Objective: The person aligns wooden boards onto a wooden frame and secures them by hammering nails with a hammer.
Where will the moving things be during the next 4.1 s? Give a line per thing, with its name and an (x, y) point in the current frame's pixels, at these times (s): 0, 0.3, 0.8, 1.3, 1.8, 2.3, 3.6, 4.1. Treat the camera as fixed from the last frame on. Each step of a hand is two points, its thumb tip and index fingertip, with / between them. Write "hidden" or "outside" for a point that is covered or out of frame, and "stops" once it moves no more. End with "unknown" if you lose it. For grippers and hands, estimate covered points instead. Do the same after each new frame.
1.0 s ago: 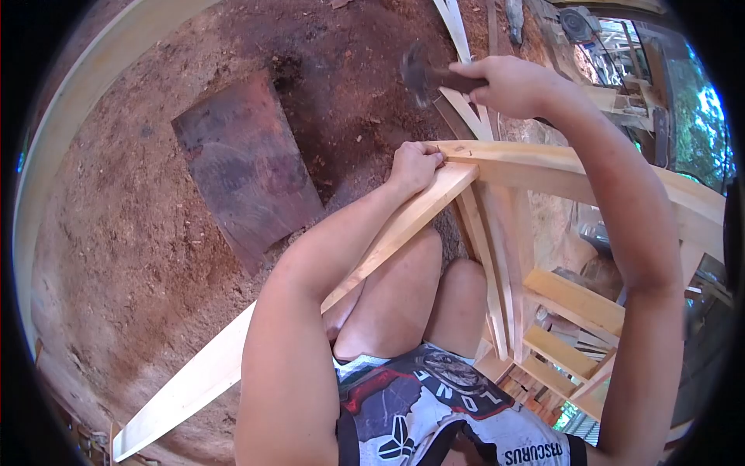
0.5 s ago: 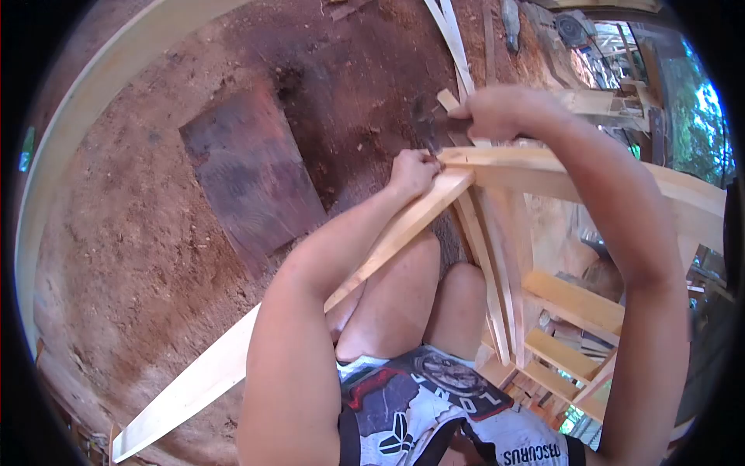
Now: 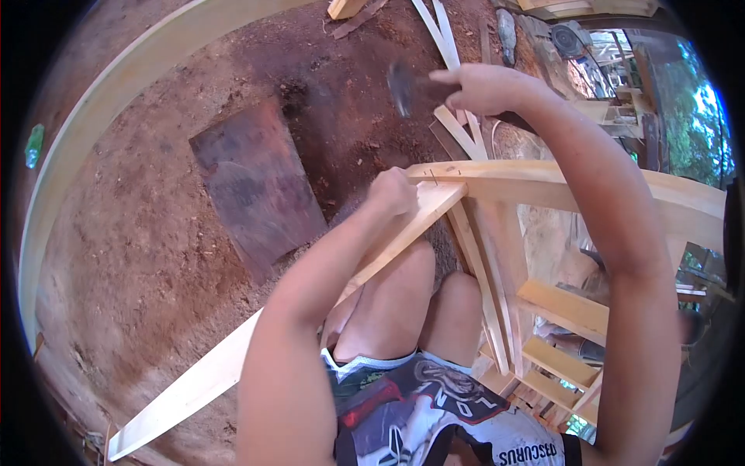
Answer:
claw hammer with dark handle: (431, 89) (437, 123) (437, 62) (455, 142) (443, 140) (426, 82) (460, 165) (531, 247)
left hand: (422, 189)/(404, 186) (439, 222)/(400, 216) (439, 216)/(405, 216) (436, 215)/(404, 218) (431, 203)/(401, 218) (412, 207)/(403, 219) (414, 212)/(402, 214) (425, 207)/(412, 209)
right hand: (459, 108)/(439, 87) (462, 134)/(437, 115) (452, 93)/(435, 68) (465, 139)/(448, 122) (459, 142)/(437, 129) (447, 113)/(425, 95) (475, 171)/(457, 154) (495, 278)/(503, 256)

